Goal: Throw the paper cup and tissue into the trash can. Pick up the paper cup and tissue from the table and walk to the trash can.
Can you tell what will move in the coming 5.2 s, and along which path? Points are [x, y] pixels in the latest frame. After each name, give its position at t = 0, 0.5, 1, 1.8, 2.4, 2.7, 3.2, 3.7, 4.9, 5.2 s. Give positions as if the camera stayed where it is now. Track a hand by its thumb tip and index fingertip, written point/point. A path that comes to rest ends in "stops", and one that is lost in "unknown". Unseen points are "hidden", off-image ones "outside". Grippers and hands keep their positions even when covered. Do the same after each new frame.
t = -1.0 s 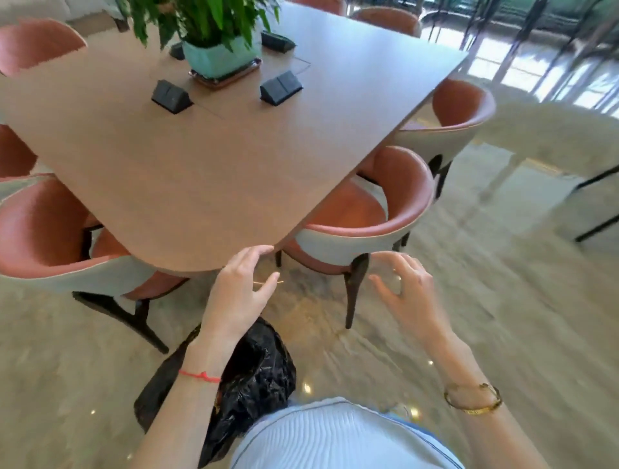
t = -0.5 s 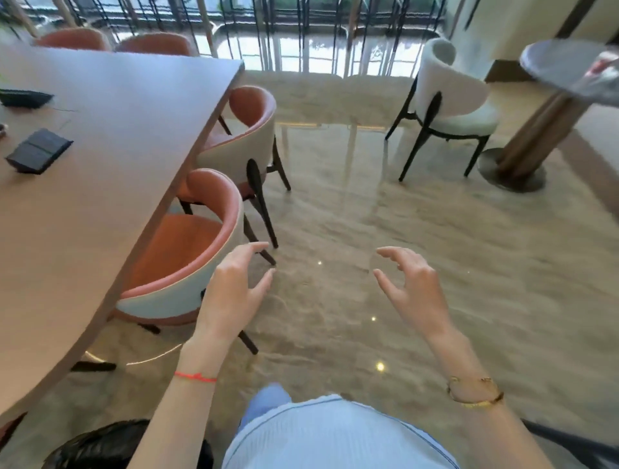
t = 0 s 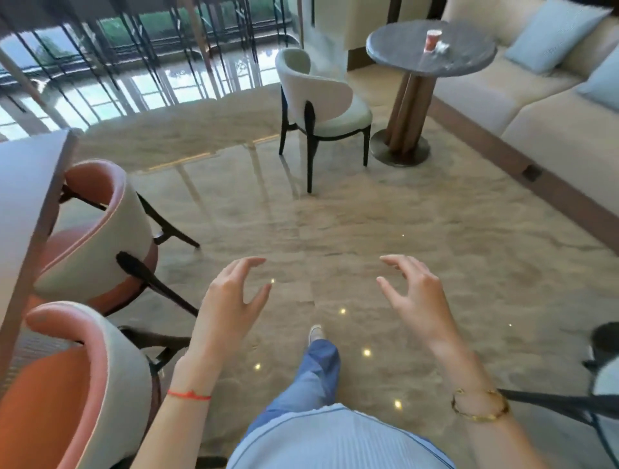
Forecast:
red paper cup: [432, 41] [432, 41] [432, 41] [432, 41] [432, 41] [432, 41] [433, 40] [425, 23] [356, 65] [349, 97]
crumpled white tissue: [442, 47] [442, 47] [442, 47] [442, 47] [442, 47] [442, 47] [439, 47] [442, 31] [350, 41] [326, 69]
left hand: [267, 288]/[263, 263] [314, 132]/[315, 118] [358, 65]/[359, 54] [394, 6]/outside [424, 16]/[423, 5] [434, 33]/[430, 24] [442, 34]/[432, 31] [436, 17]/[424, 15] [369, 59]/[356, 51] [359, 86]/[351, 82]
right hand: [379, 281]/[381, 262] [391, 148]/[395, 137] [413, 76]/[415, 69] [432, 21]/[434, 16] [450, 20]/[454, 16] [449, 34]/[449, 31] [441, 49]/[438, 44] [444, 30]/[444, 29] [353, 43]/[348, 40] [329, 71]/[322, 69]

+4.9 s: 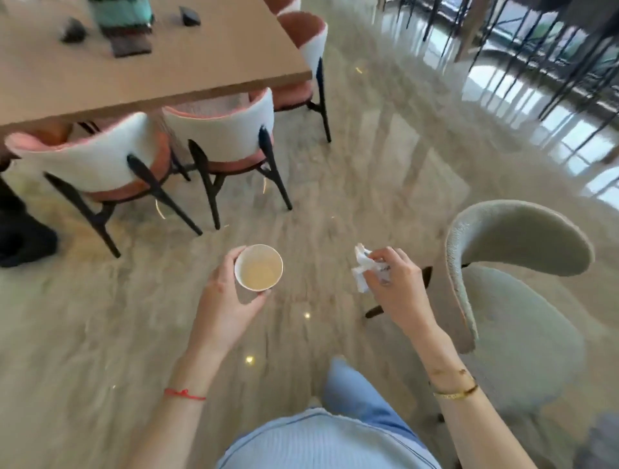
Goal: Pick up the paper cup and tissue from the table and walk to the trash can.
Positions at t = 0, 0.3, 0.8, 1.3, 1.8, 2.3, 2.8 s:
red paper cup: [259, 268] [161, 250] [4, 207] outside outside outside outside
crumpled white tissue: [368, 268] [254, 220] [92, 158] outside outside outside outside
left hand: [272, 294]/[248, 253] [176, 264]/[136, 235] [27, 205]/outside outside outside outside outside
right hand: [367, 274]/[369, 262] [253, 226]/[250, 214] [89, 159]/[86, 152] outside outside outside outside

